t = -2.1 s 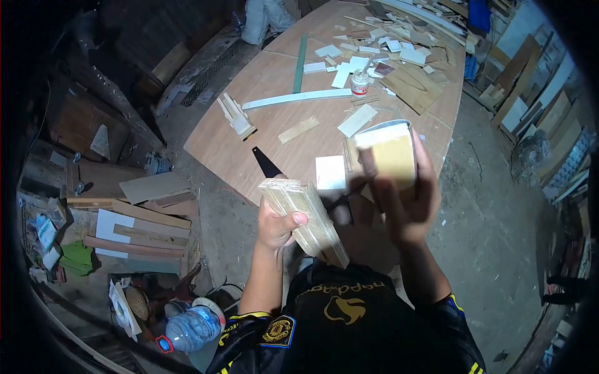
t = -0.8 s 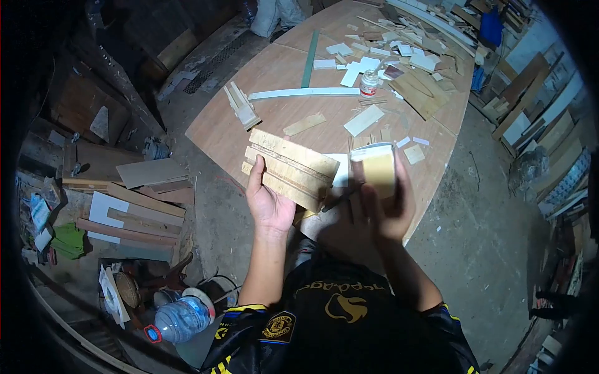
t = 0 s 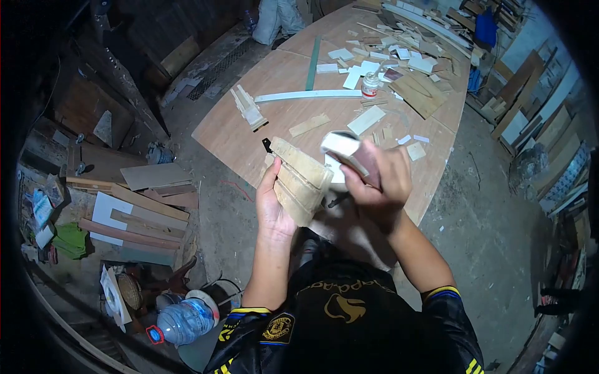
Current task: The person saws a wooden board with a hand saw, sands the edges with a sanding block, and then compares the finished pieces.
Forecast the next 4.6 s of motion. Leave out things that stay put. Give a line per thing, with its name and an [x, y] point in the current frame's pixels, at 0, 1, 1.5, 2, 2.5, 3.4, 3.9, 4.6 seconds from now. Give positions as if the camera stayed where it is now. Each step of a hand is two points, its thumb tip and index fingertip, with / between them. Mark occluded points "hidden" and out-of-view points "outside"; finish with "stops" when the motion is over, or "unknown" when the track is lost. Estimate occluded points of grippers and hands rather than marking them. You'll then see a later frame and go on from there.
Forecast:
grooved wooden block: [299, 180] [251, 181] [233, 157] [230, 163] [235, 159] [249, 164] [263, 154] [271, 159]
sanding block: [351, 157] [329, 183] [206, 178] [200, 137] [226, 134] [285, 126] [280, 127] [302, 133]
left hand: [274, 159]/[293, 150] [223, 176]/[233, 150] [238, 171]/[242, 161] [237, 164]/[239, 146] [242, 161]/[247, 136] [249, 167]/[257, 143] [260, 165]/[269, 142] [276, 169]/[284, 145]
right hand: [340, 181]/[344, 160] [316, 197]/[338, 159] [222, 195]/[208, 170] [217, 143]/[202, 107] [237, 150]/[223, 114] [285, 141]/[282, 108] [276, 149]/[276, 115] [299, 147]/[307, 112]

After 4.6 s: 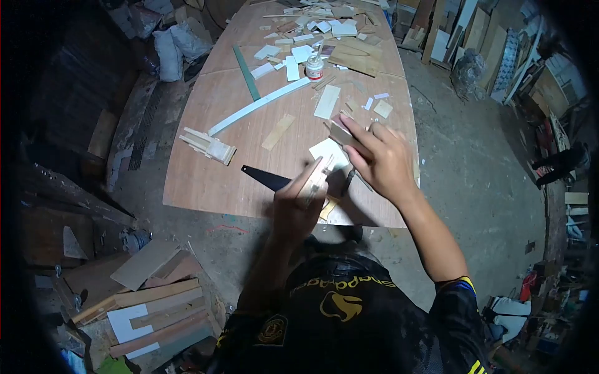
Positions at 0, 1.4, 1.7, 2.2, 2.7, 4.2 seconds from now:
grooved wooden block: [315, 180] [364, 194] [372, 188] [373, 185] [335, 208] [410, 203]
sanding block: [348, 139] [423, 216] [433, 209] [424, 199] [400, 148] [393, 138]
grooved wooden block: hidden hidden [404, 168] [404, 168] [404, 168] [468, 216]
left hand: [327, 187]/[320, 159] [362, 179]/[352, 176] [364, 175]/[362, 178] [358, 174]/[359, 178] [313, 201]/[320, 196] [406, 185]/[405, 177]
right hand: [347, 154]/[347, 117] [421, 214]/[423, 208] [432, 208]/[434, 201] [424, 198]/[423, 191] [403, 151]/[401, 144] [475, 222]/[454, 207]

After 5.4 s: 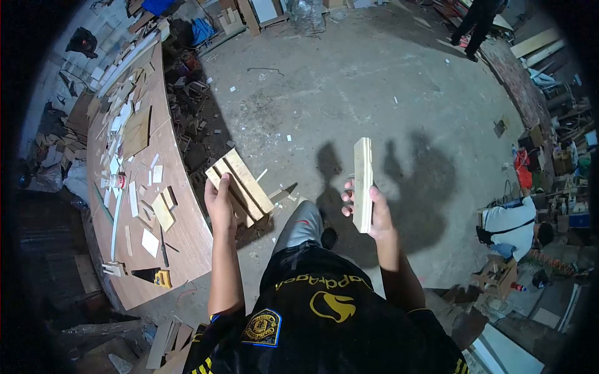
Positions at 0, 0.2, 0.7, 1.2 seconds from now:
grooved wooden block: [240, 188] [253, 165] [234, 71] [179, 82]
grooved wooden block: [362, 185] [352, 147] [298, 49] [244, 34]
left hand: [225, 174]/[226, 170] [236, 150]/[238, 148] [228, 60]/[227, 62] [167, 83]/[173, 83]
right hand: [374, 186]/[353, 169] [353, 153]/[350, 129] [306, 47]/[297, 53] [252, 26]/[241, 40]

